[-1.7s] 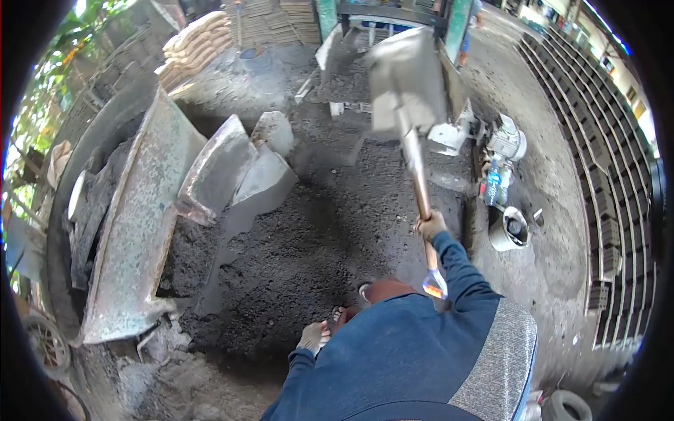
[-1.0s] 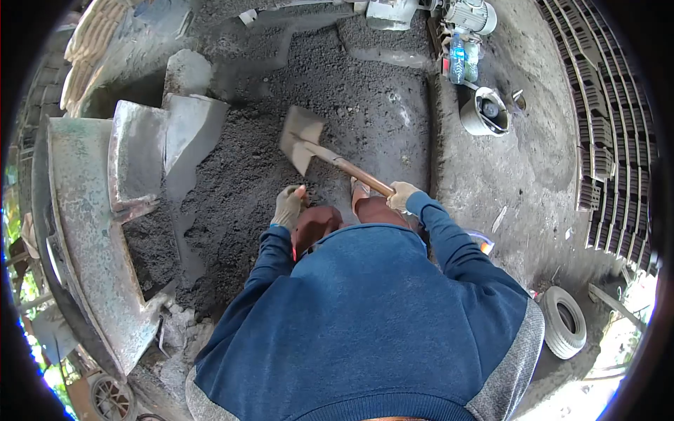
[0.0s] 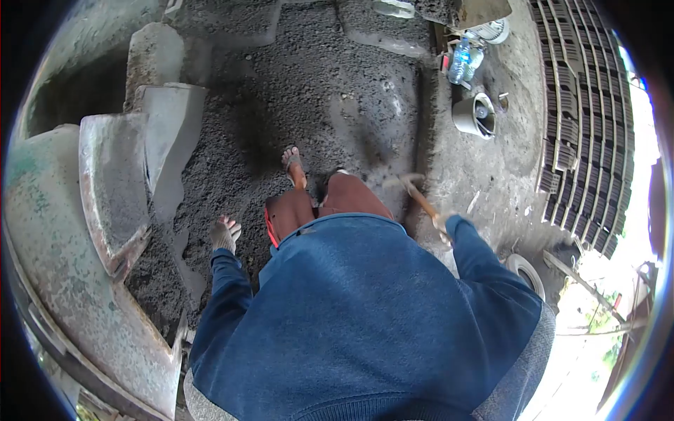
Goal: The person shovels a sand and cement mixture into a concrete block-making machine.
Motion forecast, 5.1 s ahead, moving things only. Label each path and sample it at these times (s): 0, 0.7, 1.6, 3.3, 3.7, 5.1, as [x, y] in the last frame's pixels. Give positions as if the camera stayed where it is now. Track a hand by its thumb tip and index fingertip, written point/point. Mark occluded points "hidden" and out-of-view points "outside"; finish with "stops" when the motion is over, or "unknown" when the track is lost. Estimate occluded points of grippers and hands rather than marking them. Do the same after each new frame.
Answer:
shovel with wooden shaft and blue-orange grip: [423, 203] [393, 227] [410, 252] [409, 257] [368, 200] [431, 48]
left hand: [221, 218]/[228, 217] [333, 168]/[332, 178] [343, 196]/[356, 207] [347, 188]/[368, 197] [404, 224]/[398, 225] [455, 27]/[448, 32]
right hand: [433, 220]/[436, 226] [394, 266]/[396, 251] [477, 303]/[493, 291] [473, 324]/[487, 303] [409, 280]/[409, 278] [455, 214]/[455, 211]

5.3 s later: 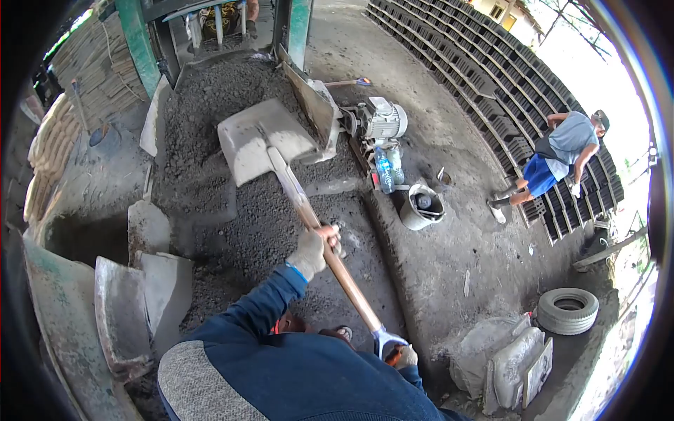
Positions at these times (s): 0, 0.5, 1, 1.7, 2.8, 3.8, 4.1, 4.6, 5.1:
shovel with wooden shaft and blue-orange grip: [313, 223] [351, 255] [313, 195] [342, 130] [259, 119] [333, 383] outside outside outside
left hand: [335, 226]/[329, 236] [372, 249]/[366, 257] [319, 179]/[314, 182] [314, 101]/[338, 118] [235, 99]/[238, 105] [318, 390]/[323, 392] outside outside [272, 395]/[275, 393]
right hand: [398, 343]/[396, 345] [439, 367]/[433, 372] [391, 320]/[387, 321] [534, 251]/[538, 237] [382, 152]/[392, 150] [340, 333]/[325, 331] outside outside [334, 386]/[329, 386]

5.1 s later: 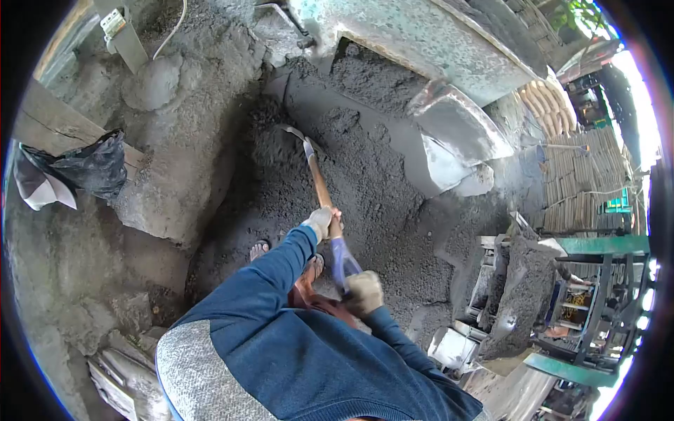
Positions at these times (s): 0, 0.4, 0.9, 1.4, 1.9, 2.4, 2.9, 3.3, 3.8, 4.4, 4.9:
shovel with wooden shaft and blue-orange grip: [321, 189] [427, 139] [338, 213] [348, 230] [237, 206] [212, 293] [238, 222] [275, 218] [444, 227] [311, 210] [244, 228]
left hand: [335, 209]/[337, 213] [455, 132]/[456, 137] [355, 240]/[350, 242] [333, 268]/[349, 278] [148, 268]/[159, 274] [177, 333]/[188, 333] [194, 293]/[203, 296] [184, 278]/[195, 290] [336, 195]/[338, 209] [194, 240]/[200, 256] [173, 271]/[181, 274]
right hand: [344, 294]/[349, 291] [523, 224]/[532, 205] [334, 299]/[342, 293] [361, 186]/[346, 193] [273, 173]/[273, 177] [211, 278]/[209, 284] [238, 208]/[240, 211] [274, 210]/[273, 213] [472, 231]/[467, 226] [315, 199]/[311, 200] [235, 230]/[232, 234]

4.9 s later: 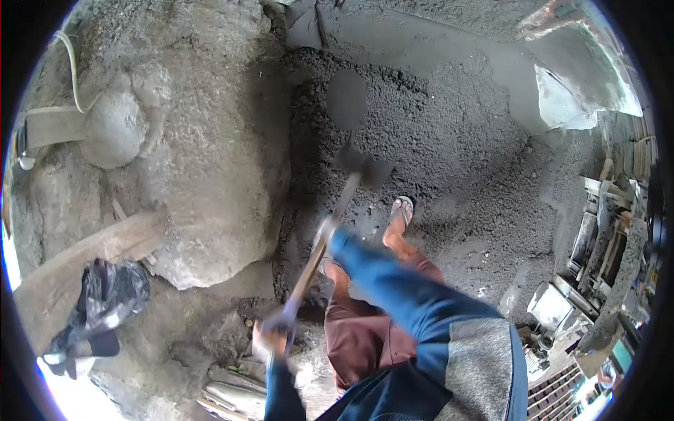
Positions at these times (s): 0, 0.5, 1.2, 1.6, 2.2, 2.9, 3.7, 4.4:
shovel with wooden shaft and blue-orange grip: [326, 237] [386, 247] hidden [635, 310] [508, 302] [561, 262] [552, 326] [498, 342]
left hand: [255, 325]/[265, 325] [276, 327]/[290, 340] unknown
right hand: [314, 235]/[313, 243] [379, 233]/[380, 235] unknown

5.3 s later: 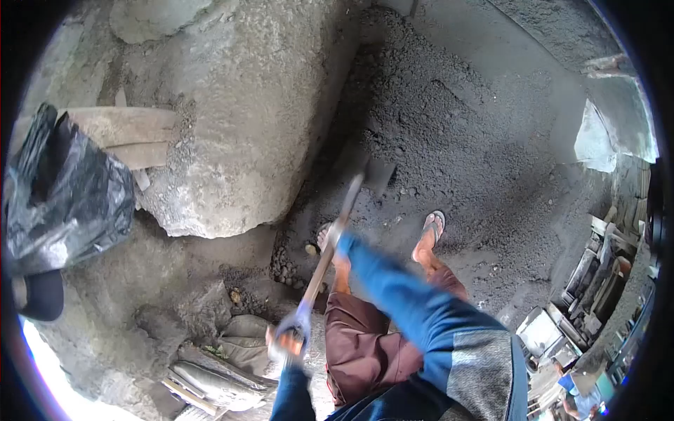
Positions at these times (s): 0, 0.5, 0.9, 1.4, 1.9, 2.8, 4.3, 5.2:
shovel with wooden shaft and blue-orange grip: [332, 242] [360, 253] [512, 269] hidden [611, 325] [374, 238] [618, 354] [501, 394]
left hand: [268, 325]/[277, 324] [272, 338]/[287, 346] [356, 300]/[367, 320] unknown
right hand: [328, 229]/[326, 235] [352, 230]/[350, 235] [520, 252]/[518, 256] unknown

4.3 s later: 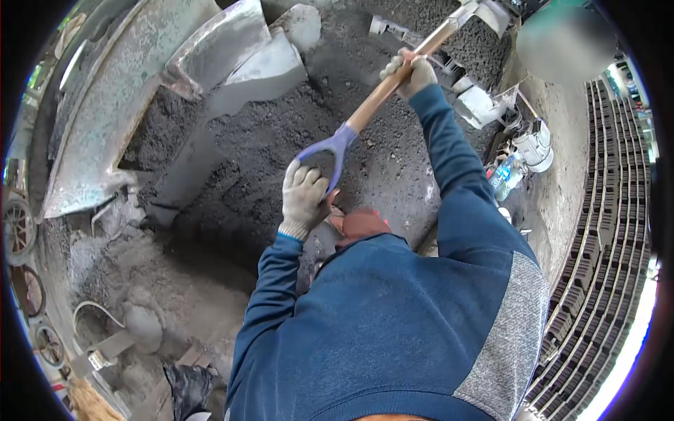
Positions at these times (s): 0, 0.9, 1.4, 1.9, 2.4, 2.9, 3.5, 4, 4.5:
shovel with wooden shaft and blue-orange grip: [396, 79] [379, 259] [425, 224] [421, 233] [384, 144] [357, 206] [534, 46] [474, 116] [461, 81]
left hand: [336, 193]/[327, 184] [317, 268]/[326, 264] [389, 206]/[387, 206] [432, 248]/[429, 248] [388, 150]/[389, 151] [350, 188]/[350, 194] [527, 25]/[523, 26] [497, 111]/[490, 115] [478, 78]/[472, 76]
right hand: [404, 54]/[401, 51] [387, 222]/[375, 233] [529, 258]/[512, 241] [457, 302]/[459, 302] [422, 192]/[422, 193] [433, 285]/[432, 289] [556, 182]/[566, 186] [450, 275]/[452, 270] [461, 246]/[448, 247]

